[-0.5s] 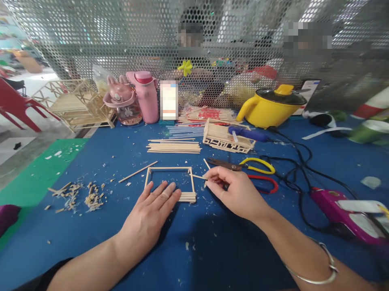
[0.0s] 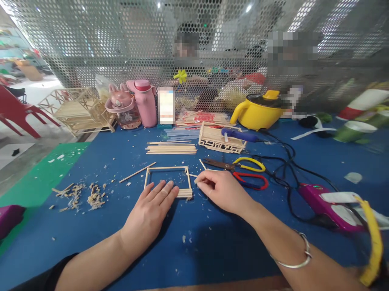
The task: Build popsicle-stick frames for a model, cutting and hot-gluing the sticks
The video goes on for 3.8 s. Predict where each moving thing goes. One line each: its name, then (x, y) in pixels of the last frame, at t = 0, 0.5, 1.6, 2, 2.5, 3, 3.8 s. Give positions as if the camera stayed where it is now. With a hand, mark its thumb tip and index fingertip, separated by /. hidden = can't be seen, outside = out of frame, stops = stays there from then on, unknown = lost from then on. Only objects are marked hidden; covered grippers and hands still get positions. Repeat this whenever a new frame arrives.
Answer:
blue hot glue gun: (241, 135) (241, 135) (242, 118) (228, 170) (222, 170) (220, 174) (219, 174)
thin wooden stick: (170, 191) (170, 191) (168, 190) (167, 191) (168, 191) (149, 177) (131, 179)
left hand: (157, 203)/(179, 189) (159, 202)/(178, 189) (163, 206)/(176, 187) (161, 203)/(176, 188) (162, 200)/(177, 188) (143, 183)/(151, 174) (135, 179)/(136, 178)
right hand: (201, 182)/(197, 186) (237, 152)/(231, 145) (230, 130)/(239, 147) (226, 174)/(227, 182) (223, 174)/(221, 178) (221, 178)/(219, 179) (219, 177)/(217, 176)

